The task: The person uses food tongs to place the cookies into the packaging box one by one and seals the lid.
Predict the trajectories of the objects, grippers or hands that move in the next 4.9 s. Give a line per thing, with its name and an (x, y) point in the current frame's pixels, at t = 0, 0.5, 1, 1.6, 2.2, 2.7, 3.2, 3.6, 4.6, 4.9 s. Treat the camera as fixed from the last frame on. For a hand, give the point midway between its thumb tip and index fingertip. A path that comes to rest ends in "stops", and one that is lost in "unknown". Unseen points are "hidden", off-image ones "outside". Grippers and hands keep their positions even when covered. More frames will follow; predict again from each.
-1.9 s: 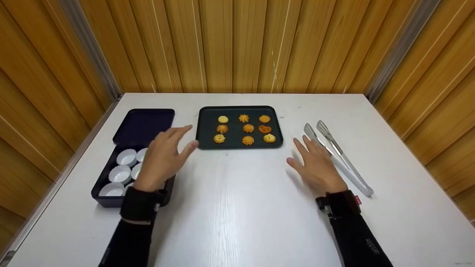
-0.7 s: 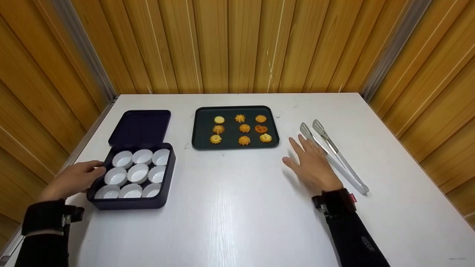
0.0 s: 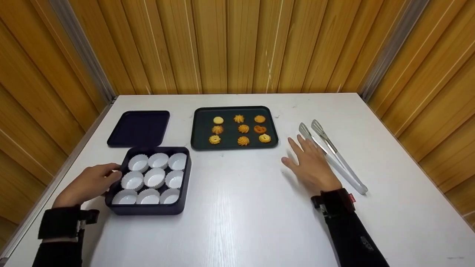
dark purple box with paper cups: (151, 181) (181, 183) (212, 184) (240, 183) (247, 181) stops
metal food tongs: (332, 154) (332, 154) (332, 154) (332, 154) (332, 154) (332, 154) (331, 153) (331, 149) (303, 139) (303, 140)
left hand: (127, 175) (158, 175) (187, 173) (213, 166) (219, 165) stops
right hand: (291, 150) (291, 150) (291, 150) (284, 150) (276, 157) (302, 144) (338, 155) (338, 155) (305, 144) (305, 144)

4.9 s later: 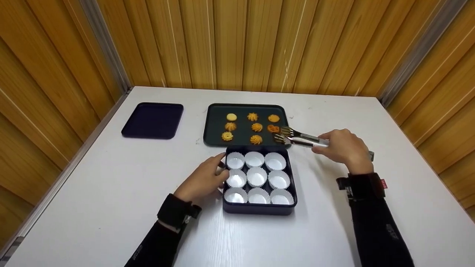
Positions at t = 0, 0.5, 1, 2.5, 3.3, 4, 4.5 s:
metal food tongs: (319, 142) (319, 141) (306, 136) (281, 156) (291, 147) (311, 137) (309, 139)
yellow swirl cookie: (280, 138) (281, 136) (261, 128) (238, 158) (236, 163) stops
right hand: (320, 147) (320, 146) (309, 142) (284, 159) (294, 152) (312, 140) (311, 143)

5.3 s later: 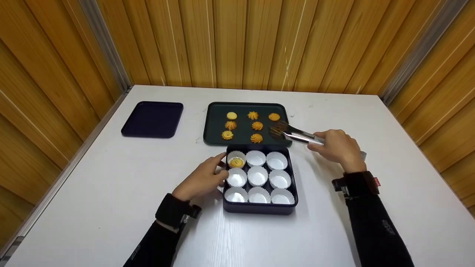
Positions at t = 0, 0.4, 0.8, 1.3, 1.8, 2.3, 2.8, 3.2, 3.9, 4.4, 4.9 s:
metal food tongs: (311, 139) (311, 139) (313, 137) (312, 137) (304, 150) (299, 152) (297, 153) (308, 147) (311, 120) (304, 122) (306, 122)
orange pretzel-shaped cookie: (277, 130) (277, 130) (277, 128) (267, 131) (257, 151) (256, 154) (256, 157) stops
right hand: (314, 143) (314, 142) (316, 140) (316, 142) (309, 154) (304, 156) (302, 158) (312, 152) (315, 123) (310, 126) (311, 126)

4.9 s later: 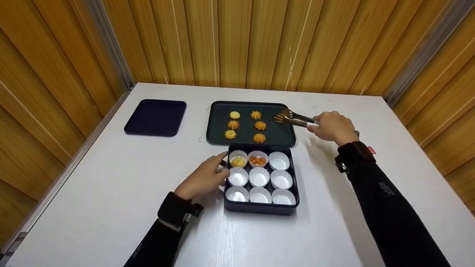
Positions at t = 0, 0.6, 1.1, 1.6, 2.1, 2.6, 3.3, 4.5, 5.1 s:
metal food tongs: (310, 122) (317, 122) (318, 122) (326, 116) (333, 134) (325, 145) (313, 147) (303, 133) (298, 133)
flat round golden cookie: (281, 118) (283, 123) (284, 125) (285, 122) (283, 143) (281, 156) (278, 160) (276, 165) (276, 165)
right hand: (315, 127) (321, 129) (322, 126) (330, 121) (335, 139) (333, 154) (325, 154) (304, 138) (301, 140)

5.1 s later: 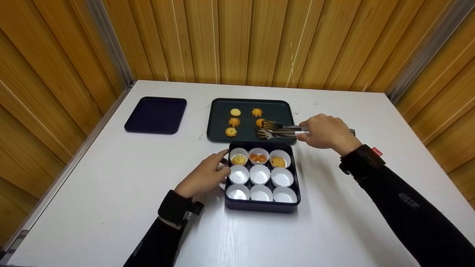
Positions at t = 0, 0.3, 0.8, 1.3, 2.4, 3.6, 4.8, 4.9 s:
metal food tongs: (300, 131) (300, 130) (302, 127) (304, 128) (289, 162) (285, 166) (300, 124) (299, 125)
ridged golden swirl cookie: (261, 133) (262, 133) (262, 130) (256, 128) (240, 165) (239, 175) stops
right hand: (303, 138) (303, 136) (309, 136) (310, 138) (293, 166) (289, 169) (303, 127) (303, 128)

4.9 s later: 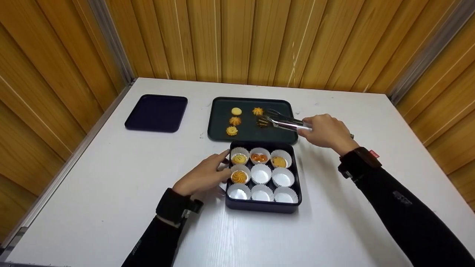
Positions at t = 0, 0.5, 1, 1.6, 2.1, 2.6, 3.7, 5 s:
metal food tongs: (301, 125) (298, 127) (297, 128) (304, 125) (317, 129) (320, 156) (312, 166) (300, 117)
ridged golden swirl cookie: (262, 122) (262, 122) (263, 123) (265, 120) (270, 123) (268, 160) (263, 173) (260, 176)
right hand: (305, 128) (302, 130) (301, 131) (307, 130) (320, 136) (323, 161) (316, 173) (303, 121)

